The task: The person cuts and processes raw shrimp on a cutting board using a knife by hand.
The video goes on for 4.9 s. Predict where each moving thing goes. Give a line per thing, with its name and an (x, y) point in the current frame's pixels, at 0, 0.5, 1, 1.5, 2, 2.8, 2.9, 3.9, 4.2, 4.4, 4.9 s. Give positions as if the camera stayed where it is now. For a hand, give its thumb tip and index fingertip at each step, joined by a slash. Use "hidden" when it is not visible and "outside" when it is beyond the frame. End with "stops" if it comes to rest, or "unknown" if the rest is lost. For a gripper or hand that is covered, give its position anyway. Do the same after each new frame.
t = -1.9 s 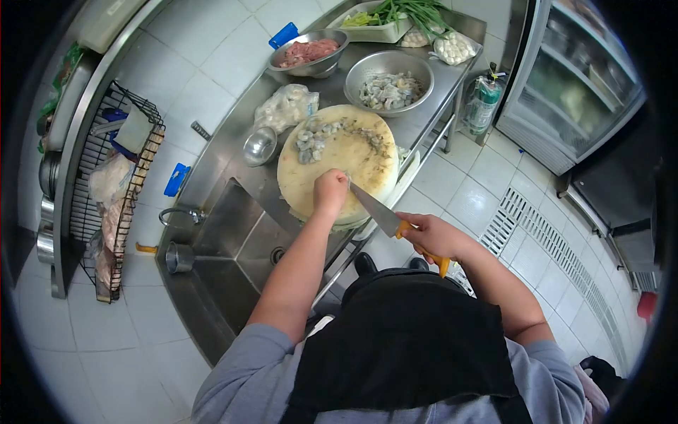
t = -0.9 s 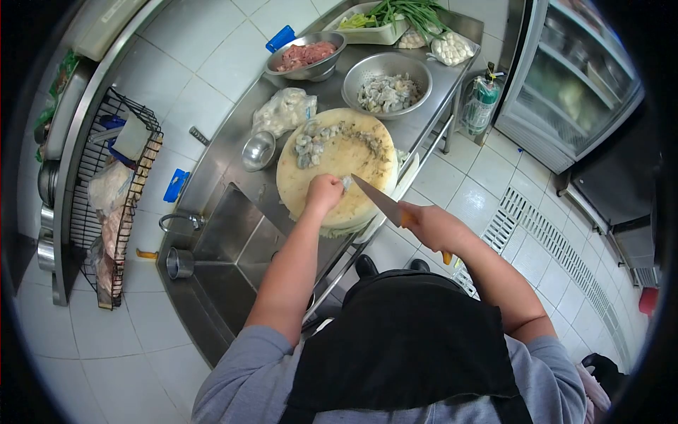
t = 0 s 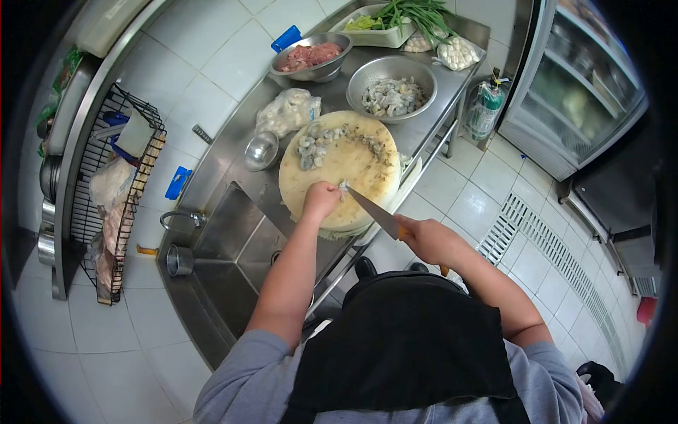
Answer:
kitchen knife with orange handle: (393, 227) (394, 227) (414, 225) (410, 225) (407, 222) (407, 230) (406, 229) (401, 233) (402, 241) (404, 245) (405, 236)
raw peeled shrimp: hidden hidden hidden hidden (346, 171) (357, 185) (358, 184) (358, 190) stops
left hand: (341, 191)/(336, 194) (314, 159)/(316, 161) (345, 162)/(338, 152) (323, 136)/(324, 126) (339, 155)/(334, 157) (356, 185)/(356, 185) (355, 187)/(354, 184) (354, 187)/(350, 193) (353, 188)/(349, 194) (352, 188)/(348, 193) (348, 185)/(346, 186)
right hand: (406, 237)/(398, 216) (406, 239)/(398, 218) (426, 240)/(421, 215) (419, 240)/(418, 213) (418, 239)/(415, 213) (419, 245)/(415, 221) (417, 243)/(412, 218) (413, 244)/(406, 223) (416, 252)/(406, 232) (417, 253)/(409, 230) (417, 247)/(410, 223)

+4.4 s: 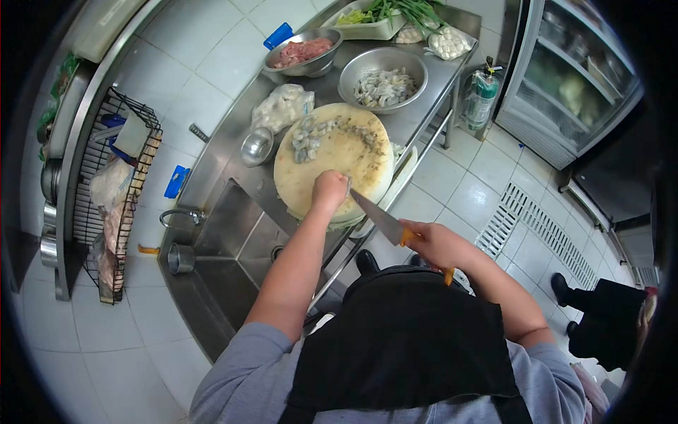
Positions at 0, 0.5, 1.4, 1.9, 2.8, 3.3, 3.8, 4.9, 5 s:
kitchen knife with orange handle: (396, 232) (397, 223) (395, 226) (391, 223) (394, 224) (402, 227) (399, 213) (405, 214) (399, 215)
left hand: (346, 178)/(342, 184) (342, 176)/(339, 177) (348, 173)/(342, 174) (345, 175)/(342, 177) (345, 173)/(344, 170) (268, 169)/(274, 170) (348, 179)/(342, 180) (339, 187)/(340, 183) (338, 190)/(340, 186)
right hand: (409, 240)/(401, 217) (410, 234)/(403, 210) (407, 236)/(400, 212) (410, 231)/(395, 216) (407, 237)/(403, 214) (414, 242)/(410, 219) (412, 226)/(406, 203) (415, 231)/(413, 210) (410, 229)/(404, 203)

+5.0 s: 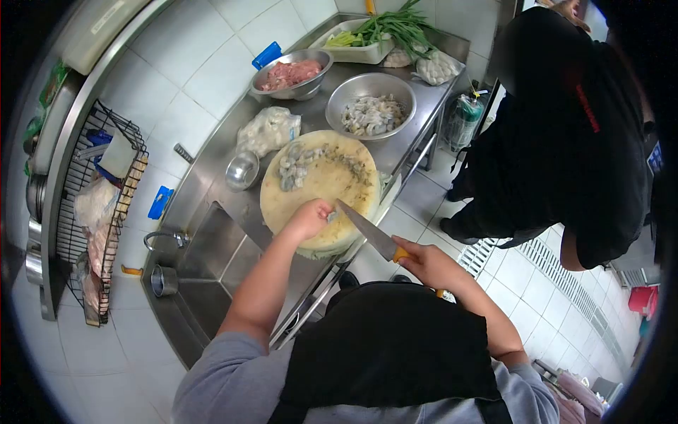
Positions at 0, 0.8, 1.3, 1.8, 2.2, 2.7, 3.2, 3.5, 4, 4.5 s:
kitchen knife with orange handle: (389, 248) (404, 242) (406, 255) (383, 254) (379, 251) (377, 253) (379, 261) (392, 262) (386, 260) (389, 250)
raw peeled shrimp: hidden hidden (311, 164) (329, 213) (330, 212) (329, 215) (327, 222) (328, 220) (326, 219) (317, 221)
left hand: (326, 220)/(327, 215) (301, 140)/(298, 134) (303, 159)/(305, 154) (327, 212)/(326, 210) (328, 214)/(328, 212) (327, 216)/(325, 213) (323, 214)/(321, 217) (325, 214)/(322, 218) (322, 219)/(319, 219) (309, 219)/(309, 218)
right hand: (400, 262)/(393, 236) (415, 259)/(414, 235) (414, 269)/(412, 243) (395, 269)/(390, 246) (391, 264)/(383, 242) (388, 263)/(380, 243) (392, 271)/(382, 250) (406, 272)/(396, 250) (400, 269)/(392, 252) (403, 258)/(395, 238)

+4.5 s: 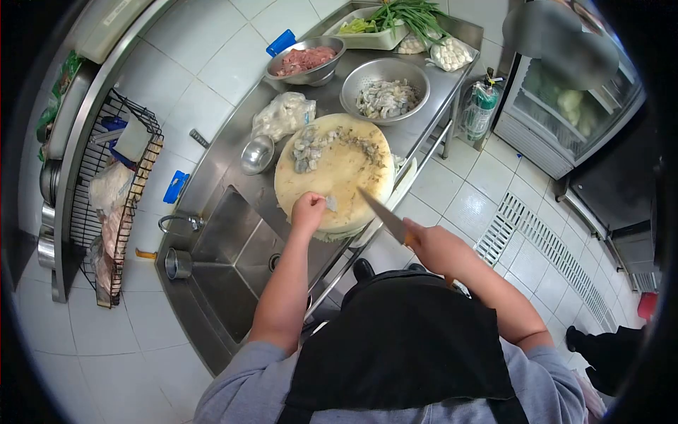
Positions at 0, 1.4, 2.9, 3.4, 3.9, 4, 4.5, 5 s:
kitchen knife with orange handle: (400, 230) (380, 233) (395, 189) (383, 221) (398, 200) (394, 211) (391, 219) (382, 227)
raw peeled shrimp: hidden hidden hidden hidden (320, 146) (322, 158) (341, 191) (341, 193)
left hand: (323, 200)/(322, 200) (318, 205)/(319, 204) (333, 81)/(335, 74) (325, 139)/(322, 139) (321, 150)/(313, 147) (323, 162)/(315, 158) (335, 195)/(338, 192) (340, 194)/(338, 193)
right hand: (414, 239)/(407, 219) (403, 238)/(384, 222) (416, 208)/(403, 185) (405, 230)/(385, 213) (408, 218)/(403, 197) (414, 225)/(402, 202) (408, 234)/(401, 211) (392, 238)/(387, 219)

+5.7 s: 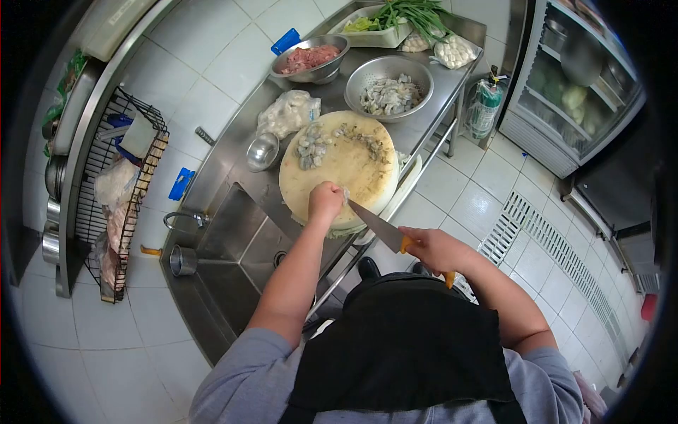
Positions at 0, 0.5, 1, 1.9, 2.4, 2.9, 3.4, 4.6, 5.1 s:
kitchen knife with orange handle: (395, 240) (405, 235) (407, 213) (396, 221) (397, 224) (401, 225) (402, 223) (395, 230) (412, 236)
raw peeled shrimp: hidden hidden hidden hidden hidden (334, 167) (347, 186) stops
left hand: (339, 191)/(338, 194) (348, 182)/(342, 187) (339, 190)/(340, 190) (329, 97)/(331, 93) (334, 132)/(329, 128) (341, 173)/(340, 173) (343, 186)/(344, 183) (346, 188)/(344, 188) (346, 176)/(341, 180)
right hand: (410, 250)/(402, 230) (418, 245)/(410, 223) (422, 230)/(415, 207) (408, 233)/(404, 211) (410, 240)/(405, 216) (414, 238)/(408, 214) (415, 236)/(409, 216) (410, 241)/(402, 223) (426, 245)/(418, 225)

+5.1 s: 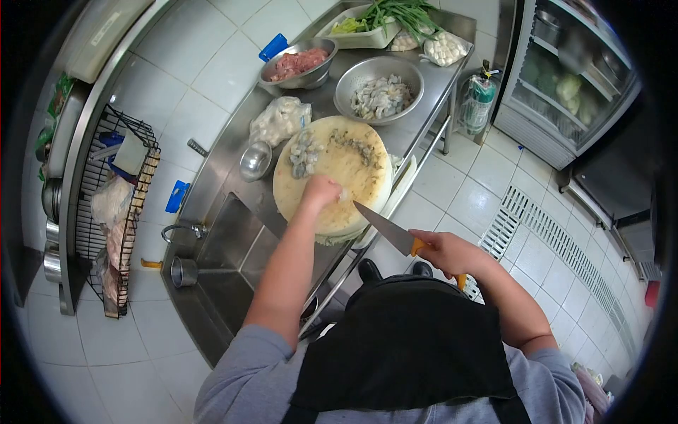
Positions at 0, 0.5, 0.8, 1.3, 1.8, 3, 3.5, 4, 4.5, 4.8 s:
kitchen knife with orange handle: (407, 243) (405, 245) (405, 245) (402, 240) (399, 234) (385, 223) (394, 245) (402, 251) stops
raw peeled shrimp: hidden hidden (318, 153) (343, 198) (344, 195) (344, 189) (344, 195) hidden hidden hidden
left hand: (339, 183)/(335, 187) (306, 147)/(304, 144) (315, 162)/(312, 159) (338, 195)/(336, 192) (341, 196)/(336, 194) (341, 187)/(341, 190) (339, 190)/(340, 193) (338, 129)/(335, 132) (304, 161)/(296, 158) (310, 170)/(311, 168)
right hand: (421, 252)/(413, 231) (418, 255)/(411, 233) (418, 257)/(410, 233) (416, 251)/(409, 230) (414, 246)/(406, 224) (397, 233)/(391, 216) (408, 253)/(401, 231) (415, 262)/(407, 240) (415, 262)/(408, 242) (414, 256)/(407, 234)

